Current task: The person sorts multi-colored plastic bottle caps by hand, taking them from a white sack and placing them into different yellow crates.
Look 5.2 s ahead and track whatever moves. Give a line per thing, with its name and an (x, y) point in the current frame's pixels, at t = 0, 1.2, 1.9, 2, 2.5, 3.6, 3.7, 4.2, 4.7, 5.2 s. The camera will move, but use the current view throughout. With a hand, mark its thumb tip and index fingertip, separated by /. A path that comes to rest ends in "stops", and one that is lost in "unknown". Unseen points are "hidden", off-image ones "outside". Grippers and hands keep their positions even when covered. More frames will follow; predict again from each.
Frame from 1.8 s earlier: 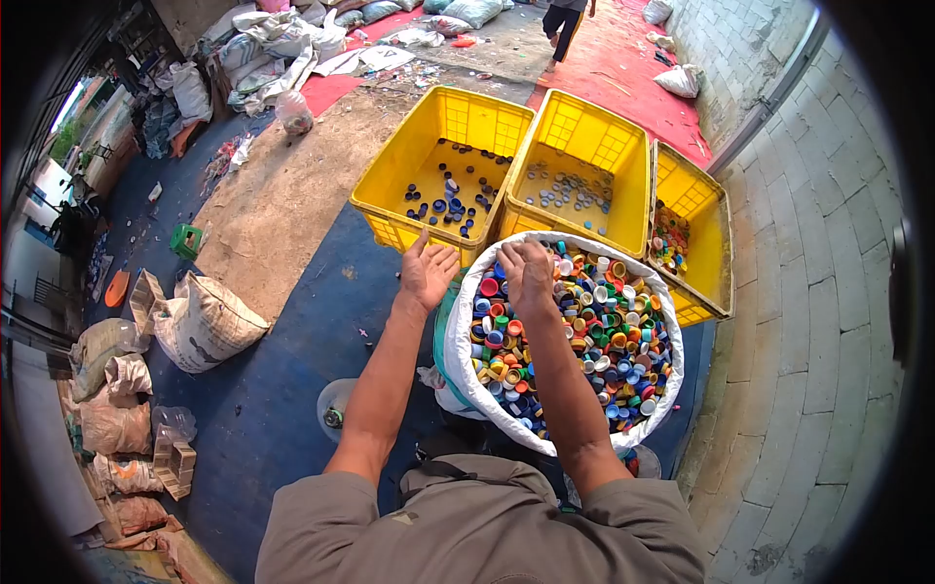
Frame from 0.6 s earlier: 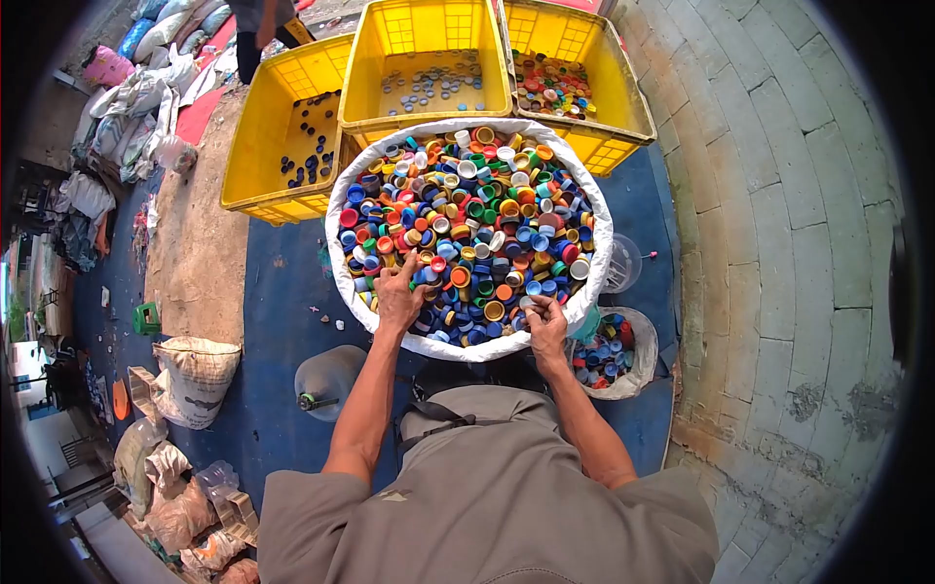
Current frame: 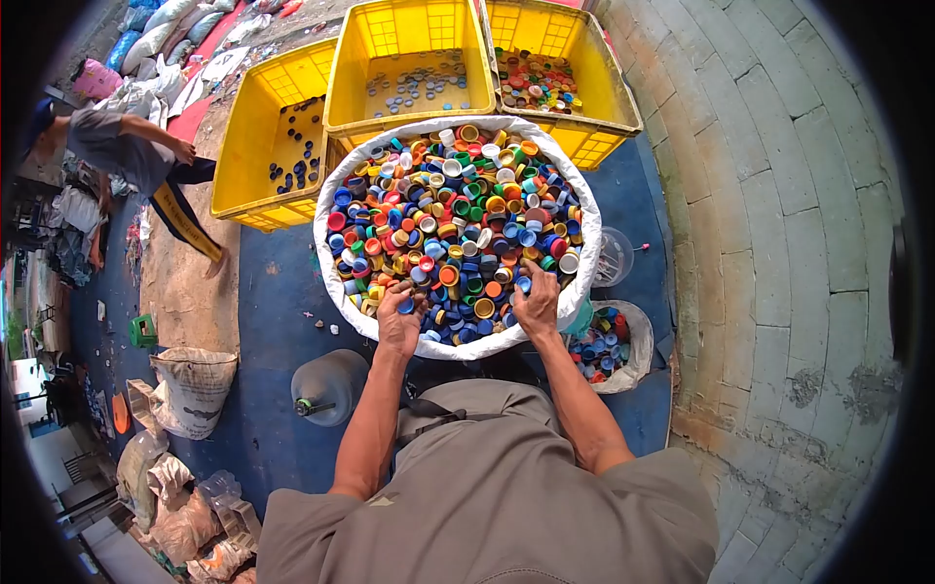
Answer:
bunch of light blue bottle caps: (524, 285) (547, 317) (572, 293) (593, 298) (610, 312) (543, 253) (550, 257) (583, 319) (566, 304) (494, 249)
bunch of light blue bottle caps: (406, 305) hidden hidden hidden hidden hidden hidden hidden (510, 238) (446, 235)
left hand: (403, 287)/(407, 283) (499, 279)/(505, 254) (568, 286)/(561, 275) (585, 285)/(575, 274) (530, 284)/(527, 290) (472, 281)/(474, 284) (492, 273)/(486, 275) (556, 230)/(525, 213) (509, 212)/(520, 222) (424, 208)/(445, 214)
right hand: (519, 289)/(526, 261) (557, 304)/(552, 289) (568, 294)/(564, 291) (601, 290)/(591, 291) (619, 287)/(618, 280) (523, 253)/(548, 226) (535, 260)/(563, 236) (593, 291)/(589, 283) (579, 285)/(565, 273) (515, 237)/(497, 233)

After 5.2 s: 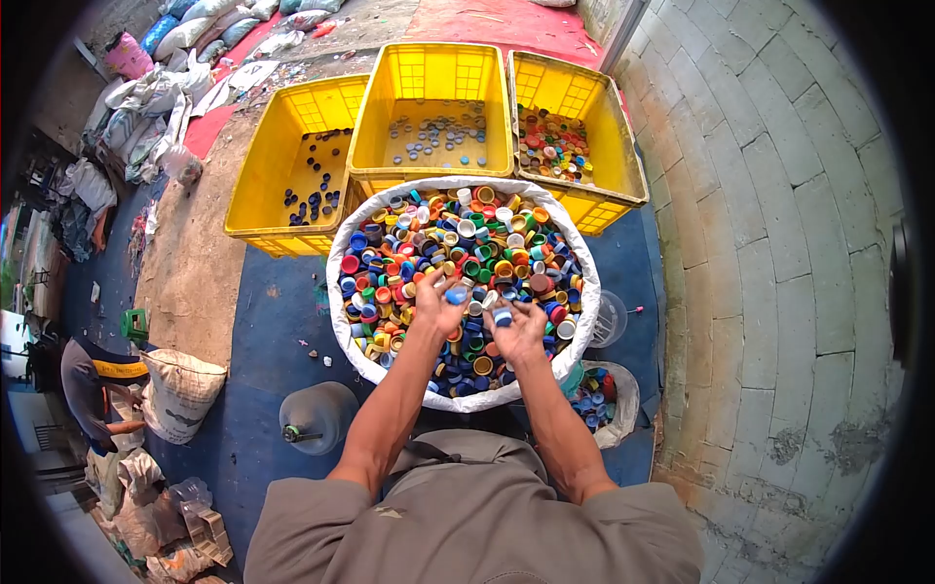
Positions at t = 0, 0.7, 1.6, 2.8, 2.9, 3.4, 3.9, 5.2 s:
bunch of dark blue bottle caps: hidden hidden hidden (529, 385) (521, 376) (476, 320) (531, 347) (485, 364)
bunch of dark blue bottle caps: hidden hidden hidden hidden (449, 344) (424, 373) (466, 334) (424, 324)
left hand: (439, 267)/(457, 274) (389, 301)/(392, 300) (446, 369)/(436, 361) (473, 340)/(458, 329) (467, 340)/(452, 327) (423, 347)/(425, 352) (483, 331)/(471, 319) (426, 304)/(423, 305)
right hand: (520, 303)/(504, 297) (523, 322)/(527, 310) (477, 335)/(481, 308) (534, 366)/(528, 358) (516, 360)/(518, 353) (476, 329)/(478, 303) (515, 348)/(531, 332) (488, 346)/(478, 334)

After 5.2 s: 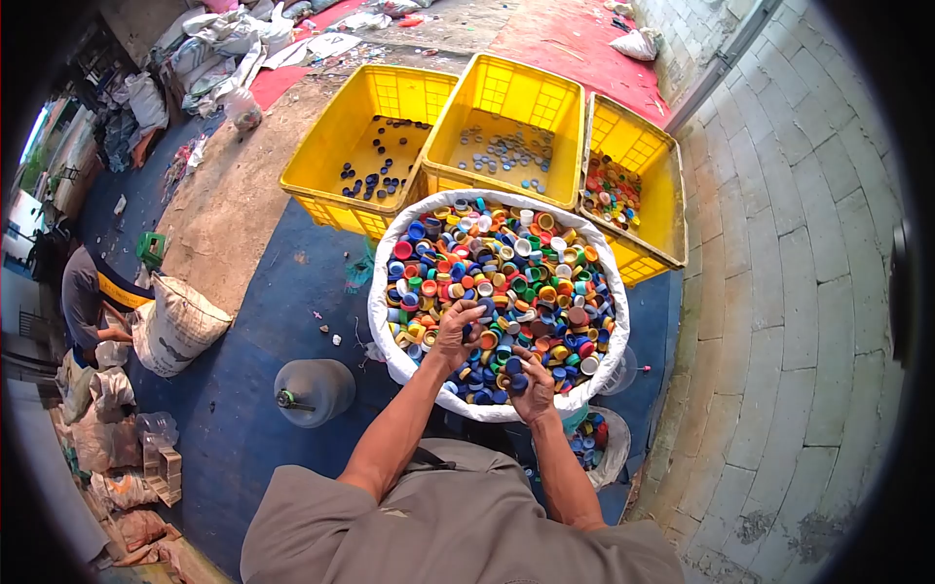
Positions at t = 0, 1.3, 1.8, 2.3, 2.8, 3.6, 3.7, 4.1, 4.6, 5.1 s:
bunch of light blue bottle caps: hidden hidden (400, 291) (396, 312) (392, 336) hidden hidden hidden (445, 331) (403, 364)
bunch of light blue bottle caps: hidden hidden hidden (486, 377) (459, 328) (499, 372) (507, 382) (534, 395) (508, 351) (499, 338)
left hand: (480, 306)/(475, 306) (395, 331)/(386, 324) (404, 301)/(396, 277) (404, 297)/(402, 282) (383, 327)/(392, 312) (469, 322)/(463, 314) (476, 317)/(472, 304) (485, 321)/(485, 305) (445, 324)/(449, 316) (410, 343)/(411, 337)
right hand: (524, 361)/(516, 347) (500, 384)/(500, 373) (508, 363)/(508, 360) (477, 375)/(484, 368) (460, 337)/(462, 310) (492, 371)/(507, 355) (516, 380)/(516, 367) (540, 392)/(534, 380) (497, 347)/(503, 350) (465, 314)/(466, 290)

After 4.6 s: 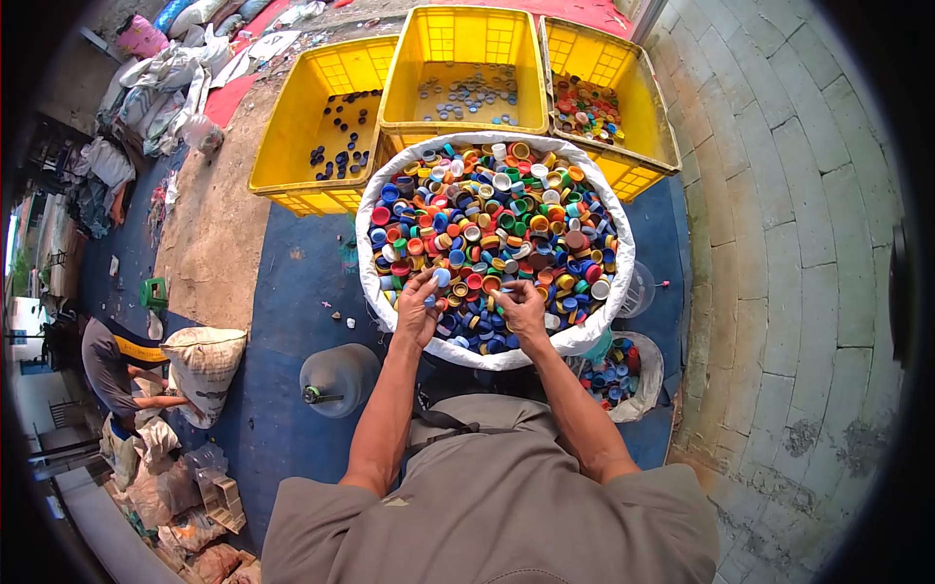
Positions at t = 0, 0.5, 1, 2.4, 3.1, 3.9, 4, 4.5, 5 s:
bunch of light blue bottle caps: (437, 286) (404, 330) hidden (476, 175) hidden hidden hidden hidden hidden
bunch of light blue bottle caps: (507, 292) (494, 281) (482, 269) (519, 178) hidden hidden hidden hidden hidden
left hand: (435, 279)/(438, 270) (405, 307)/(405, 300) (452, 330)/(441, 315) (456, 158)/(477, 157) (433, 307)/(420, 299) (445, 313)/(434, 290) (445, 311)/(433, 290) (440, 314)/(436, 304) (414, 332)/(421, 332)
right hand: (495, 290)/(503, 292) (455, 264)/(450, 239) (480, 267)/(481, 255) (548, 193)/(524, 170) (506, 330)/(513, 314) (500, 333)/(505, 317) (501, 333)/(506, 317) (490, 311)/(486, 288) (472, 305)/(467, 281)

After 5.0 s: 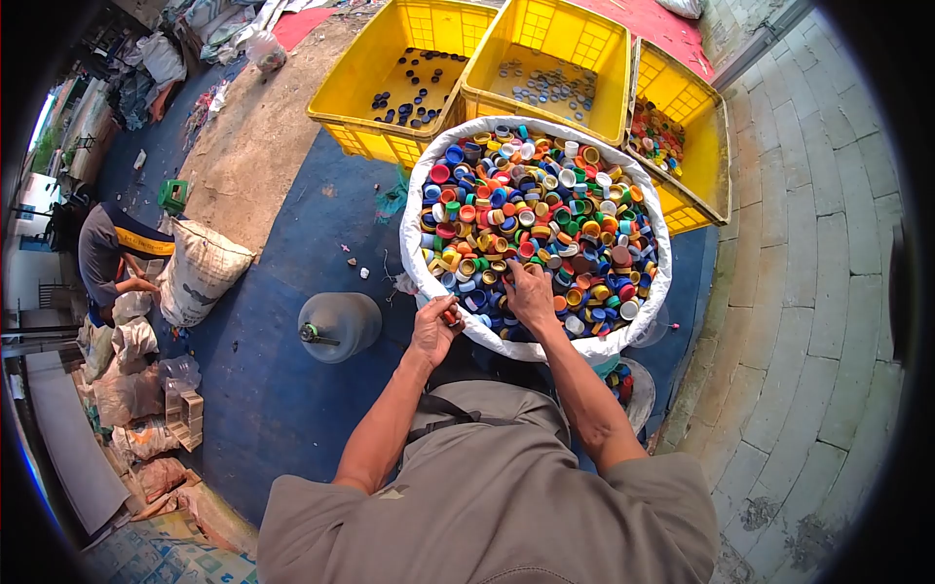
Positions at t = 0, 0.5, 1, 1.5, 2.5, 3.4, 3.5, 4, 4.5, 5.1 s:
bunch of orange and red bottle caps: hidden (528, 308) (550, 326) (545, 326) (542, 251) (577, 295) (582, 297) (593, 319) (615, 329) hidden
bunch of red bottle caps: hidden hidden hidden hidden (465, 289) (544, 297) (544, 296) (550, 301) (591, 305) hidden
left hand: (448, 297)/(454, 299) (454, 265)/(442, 250) (470, 255)/(472, 234) (467, 256)/(472, 240) (475, 271)/(480, 266) (559, 277)/(567, 277) (558, 273)/(564, 275) (560, 281)/(567, 287) (600, 302)/(604, 293) (617, 173)/(624, 176)
right hand: (508, 287)/(511, 262) (536, 310)/(533, 294) (562, 322)/(555, 315) (541, 304)/(544, 310) (541, 248)/(544, 229) (565, 288)/(566, 288) (572, 288)/(572, 288) (597, 322)/(596, 302) (610, 343)/(613, 317) (698, 263)/(695, 254)

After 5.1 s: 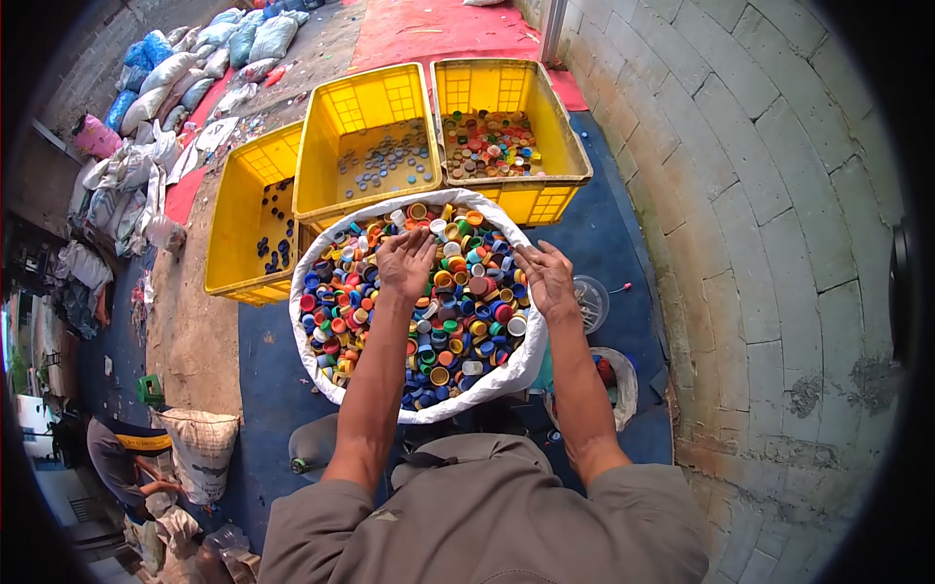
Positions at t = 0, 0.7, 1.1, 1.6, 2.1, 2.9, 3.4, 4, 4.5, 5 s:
large red bottle cap: hidden hidden (506, 314) (516, 314) (497, 372) (480, 382) hidden hidden hidden hidden
bunch of orange-red bottle caps: hidden hidden hidden hidden hidden hidden (387, 408) (367, 416) (371, 401) (391, 401)
green bottle cap: hidden hidden hidden hidden hidden hidden hidden hidden (376, 375) (396, 376)
left hand: (403, 234)/(419, 227) (413, 366)/(416, 357) (412, 375)/(409, 372) (412, 371)/(402, 366) (412, 359)/(395, 340) (419, 362)/(401, 351) (376, 389)/(383, 393) (358, 396)/(362, 399) (363, 374)/(378, 373) (384, 375)/(393, 376)
right hand: (535, 252)/(538, 242) (509, 324)/(522, 304) (494, 321)/(514, 300) (499, 314)/(514, 299) (505, 364)/(494, 351) (475, 363)/(474, 364) (395, 344)/(397, 331) (381, 335)/(376, 330) (378, 374)/(382, 351) (400, 384)/(406, 363)

